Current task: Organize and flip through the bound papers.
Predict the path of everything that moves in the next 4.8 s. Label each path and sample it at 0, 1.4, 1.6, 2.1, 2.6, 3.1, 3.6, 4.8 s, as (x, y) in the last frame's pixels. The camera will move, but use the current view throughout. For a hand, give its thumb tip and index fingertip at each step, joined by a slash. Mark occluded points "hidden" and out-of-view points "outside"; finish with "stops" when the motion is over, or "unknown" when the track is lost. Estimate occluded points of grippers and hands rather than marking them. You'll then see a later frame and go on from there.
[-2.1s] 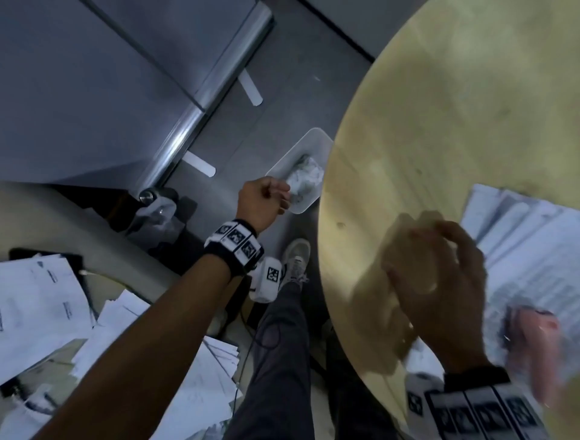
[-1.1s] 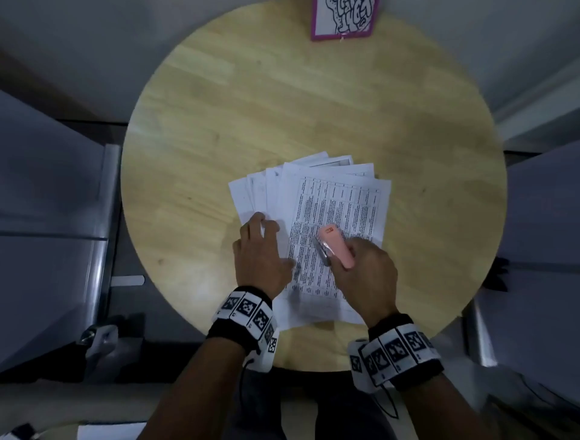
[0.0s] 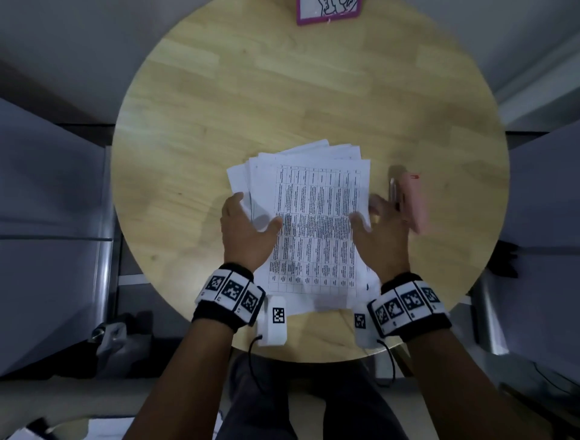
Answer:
stack of printed papers: (310, 227) (291, 109) (296, 105) (288, 85) (290, 99) (287, 103) (269, 184) (252, 116)
left hand: (278, 215)/(239, 195) (222, 129)/(208, 99) (237, 128)/(206, 95) (206, 88)/(178, 56) (213, 91)/(183, 59) (224, 129)/(212, 109) (223, 167)/(218, 146) (199, 142)/(179, 122)
right hand: (358, 212)/(362, 210) (358, 137)/(355, 130) (351, 132)/(361, 99) (367, 76)/(370, 50) (356, 86)/(360, 69) (330, 125)/(337, 102) (312, 182)/(340, 136) (311, 126)/(309, 129)

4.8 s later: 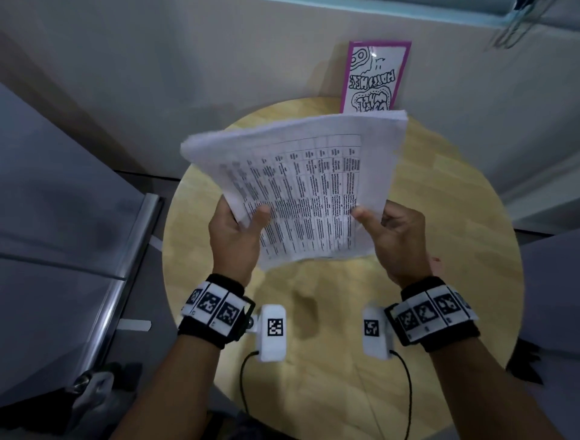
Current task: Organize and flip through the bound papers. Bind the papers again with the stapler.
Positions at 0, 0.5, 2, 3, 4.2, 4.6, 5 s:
stack of printed papers: (306, 192) (318, 216) (283, 214) (290, 308) (308, 321) (321, 324) (330, 316)
pink stapler: (437, 268) (437, 268) (437, 268) (437, 268) (436, 257) (453, 257) (446, 252)
left hand: (264, 207)/(251, 190) (269, 230)/(260, 212) (255, 244)/(258, 228) (335, 265)/(342, 245) (345, 270)/(346, 259) (348, 272)/(344, 272) (361, 266)/(358, 262)
right hand: (356, 207)/(354, 209) (356, 237)/(360, 220) (348, 245)/(349, 243) (346, 262)/(338, 259) (401, 244)/(419, 248) (425, 233)/(422, 240) (417, 227)/(417, 236)

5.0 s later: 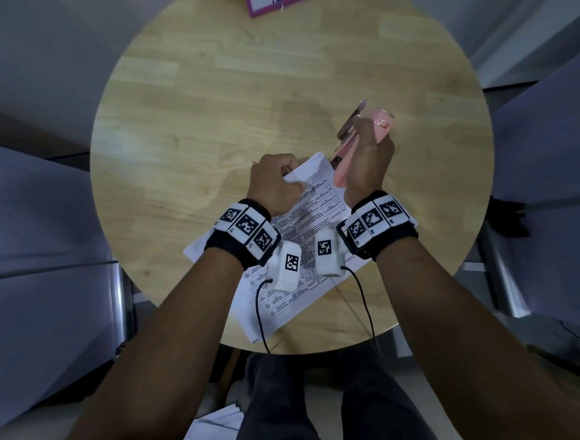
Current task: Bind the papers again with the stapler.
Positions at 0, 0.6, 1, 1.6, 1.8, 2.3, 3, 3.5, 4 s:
stack of printed papers: (285, 245) (285, 244) (293, 242) (292, 248) (293, 249) (292, 254) (279, 212) (232, 170) (232, 167)
pink stapler: (361, 143) (344, 139) (341, 147) (338, 144) (332, 147) (331, 144) (333, 103) (320, 152) (320, 145)
left hand: (307, 185)/(300, 182) (305, 183)/(306, 176) (295, 182)/(298, 177) (306, 189)/(300, 183) (304, 190)/(298, 184) (303, 200)/(295, 194) (236, 219)/(238, 207) (190, 187)/(184, 182) (203, 186)/(174, 183)
right hand: (352, 121)/(353, 132) (339, 115)/(333, 126) (332, 125)/(331, 136) (352, 94)/(329, 134) (340, 98)/(330, 141) (335, 94)/(327, 140) (318, 68)/(321, 98) (319, 160)/(334, 158) (309, 155)/(336, 148)

